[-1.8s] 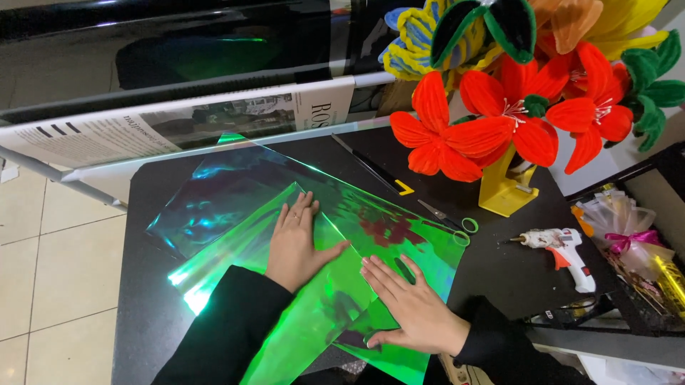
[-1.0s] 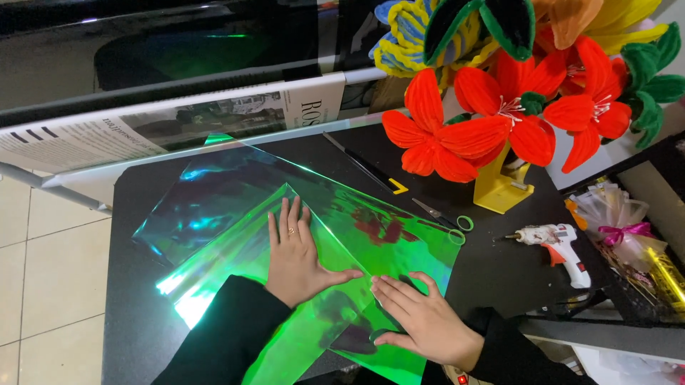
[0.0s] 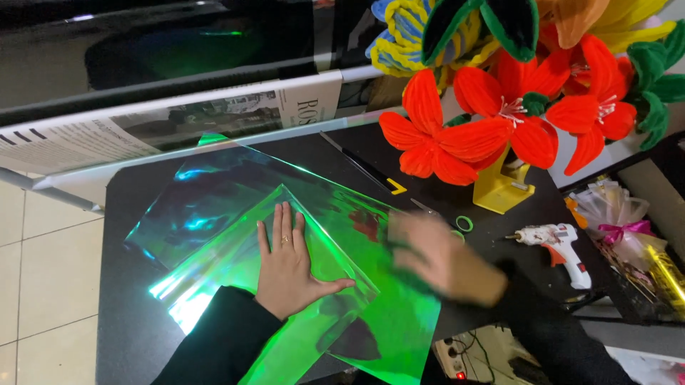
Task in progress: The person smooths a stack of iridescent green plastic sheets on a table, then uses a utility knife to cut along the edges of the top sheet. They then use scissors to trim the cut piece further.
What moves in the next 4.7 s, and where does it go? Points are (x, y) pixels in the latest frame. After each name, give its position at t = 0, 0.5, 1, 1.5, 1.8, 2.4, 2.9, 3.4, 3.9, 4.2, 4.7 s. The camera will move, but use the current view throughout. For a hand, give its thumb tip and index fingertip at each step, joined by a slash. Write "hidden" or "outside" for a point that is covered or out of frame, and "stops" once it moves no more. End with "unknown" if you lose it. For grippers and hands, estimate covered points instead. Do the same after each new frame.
black utility knife with yellow end: (364, 166) (359, 160) (425, 236) (433, 301) (432, 299) (433, 297) (425, 298) (421, 302) (411, 303) (415, 302) (418, 294)
right hand: (397, 259)/(389, 234) (359, 170)/(366, 159) (442, 254)/(435, 238) (453, 315)/(440, 298) (448, 311)/(436, 295) (449, 310)/(437, 295) (442, 311)/(430, 294) (434, 317)/(423, 298) (426, 318)/(398, 298) (433, 322)/(405, 298) (445, 311)/(410, 293)

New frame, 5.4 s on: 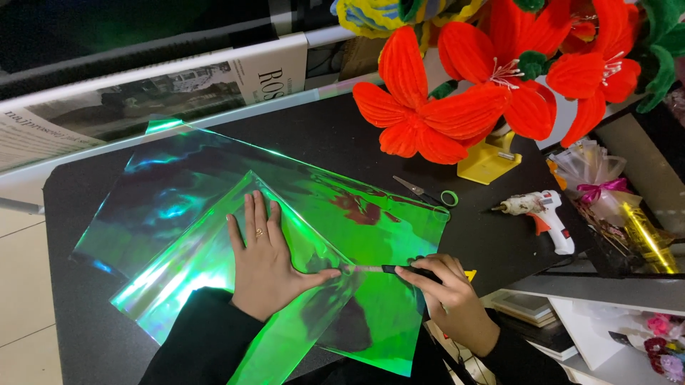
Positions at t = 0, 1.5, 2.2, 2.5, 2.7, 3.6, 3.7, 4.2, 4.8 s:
black utility knife with yellow end: (407, 271) (387, 249) (376, 238) (373, 235) (368, 234) (354, 218) (349, 217) (344, 220) (348, 210)
right hand: (431, 279)/(399, 269) (402, 258)/(377, 248) (387, 247)/(366, 237) (384, 245)/(363, 235) (380, 243)/(357, 234) (366, 225)/(343, 217) (360, 223)/(337, 215) (355, 227)/(333, 218) (360, 218)/(335, 210)

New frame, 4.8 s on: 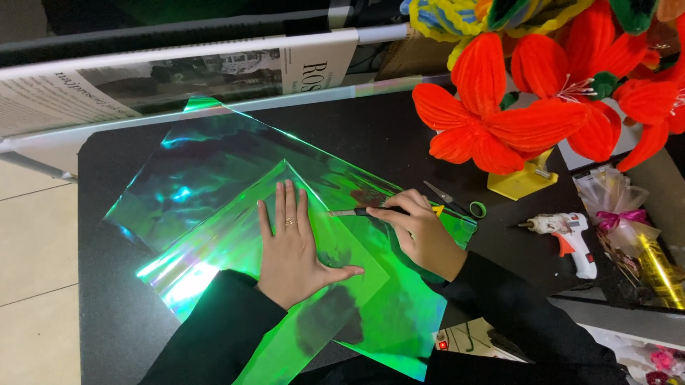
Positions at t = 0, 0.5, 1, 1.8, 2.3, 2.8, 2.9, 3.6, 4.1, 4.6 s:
black utility knife with yellow end: (380, 211) (377, 213) (379, 217) (367, 201) (364, 190) (362, 189) (359, 190) (347, 172) (337, 162) (370, 131)
left hand: (366, 271)/(302, 189) (366, 271)/(302, 190) (366, 271)/(302, 188) (366, 270)/(302, 189) (366, 272)/(302, 189) (340, 227)/(289, 181) (343, 229)/(287, 177) (342, 229)/(285, 175) (343, 229)/(285, 174) (338, 228)/(279, 173)
right hand: (391, 220)/(367, 209) (389, 221)/(365, 210) (390, 229)/(368, 213) (375, 209)/(353, 199) (373, 196)/(349, 189) (376, 196)/(351, 194) (372, 195)/(347, 194) (361, 180)/(336, 176) (348, 166)/(327, 157) (374, 151)/(366, 132)

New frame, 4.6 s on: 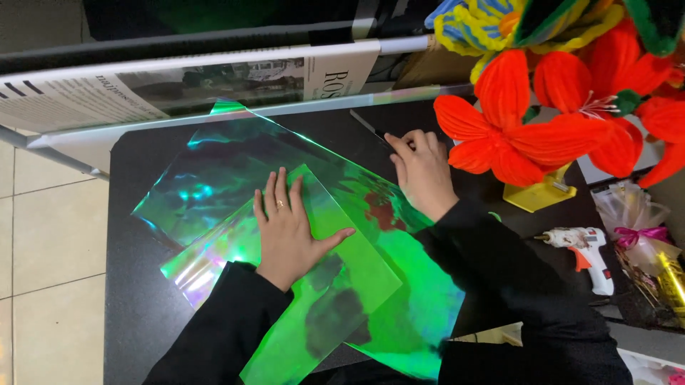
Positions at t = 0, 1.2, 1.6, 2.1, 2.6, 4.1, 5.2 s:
green and black scissors: (474, 216) (474, 216) (474, 216) (472, 217) (505, 254) (378, 265) (401, 237)
smaller iridescent green plastic sheet: (285, 275) (302, 289) (302, 285) (299, 295) (297, 294) (288, 295) (297, 292)
left hand: (355, 232)/(300, 176) (294, 199)/(302, 196) (291, 188)/(300, 186) (263, 205)/(273, 212) (279, 190)/(284, 186) (280, 188)/(286, 185) (307, 229)/(312, 200)
right hand: (393, 159)/(385, 140) (350, 233)/(346, 224) (379, 238)/(375, 235) (486, 235)/(487, 220) (506, 279)/(517, 277) (382, 283)/(377, 272) (397, 254)/(408, 232)

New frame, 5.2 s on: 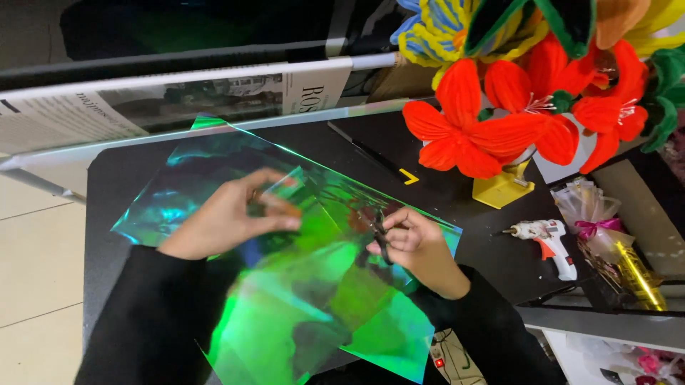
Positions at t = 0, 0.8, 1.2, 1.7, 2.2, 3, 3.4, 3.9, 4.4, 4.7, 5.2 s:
green and black scissors: (381, 235) (469, 238) (479, 236) (480, 237) (486, 240) stops
smaller iridescent green plastic sheet: (284, 294) (235, 324) (293, 299) (290, 300) (274, 265) (266, 300) (347, 246) (336, 261) (340, 270) (343, 279) (338, 282)
left hand: (291, 229)/(295, 202) (182, 291)/(205, 309) (262, 238)/(258, 230) (255, 217)/(259, 221) (193, 293)/(188, 266) (261, 332)/(243, 307) (390, 321)/(394, 312) (309, 350)/(332, 331) (312, 359)/(319, 347) outside/(316, 359) (268, 268)/(241, 237)
right hand: (379, 252)/(387, 231) (481, 257)/(489, 250) (480, 257)/(492, 266) (481, 252)/(491, 244) (390, 296)/(380, 279) (362, 378)/(347, 269) (405, 298)/(415, 234) (419, 280)/(432, 232) (428, 334)/(415, 274) (438, 283)/(423, 267) (466, 279)/(439, 270)

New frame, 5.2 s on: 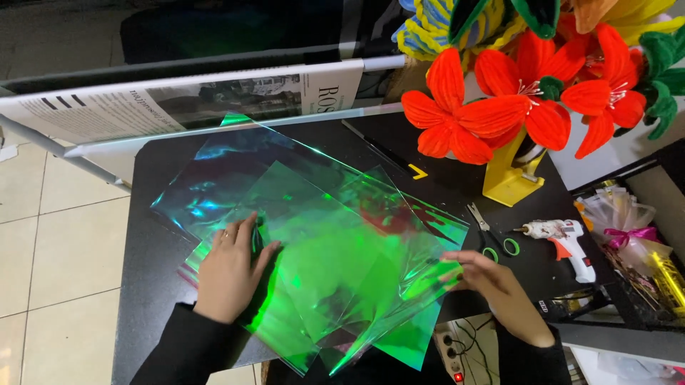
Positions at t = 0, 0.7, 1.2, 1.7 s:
smaller iridescent green plastic sheet: (340, 262) (325, 267) (306, 272) (319, 248)
left hand: (277, 246)/(255, 217) (271, 229)/(281, 224) (272, 233)/(282, 225) (247, 232)/(255, 218)
right hand: (465, 265)/(439, 258) (379, 237)/(377, 238) (302, 215)/(303, 213) (401, 211)/(393, 211)

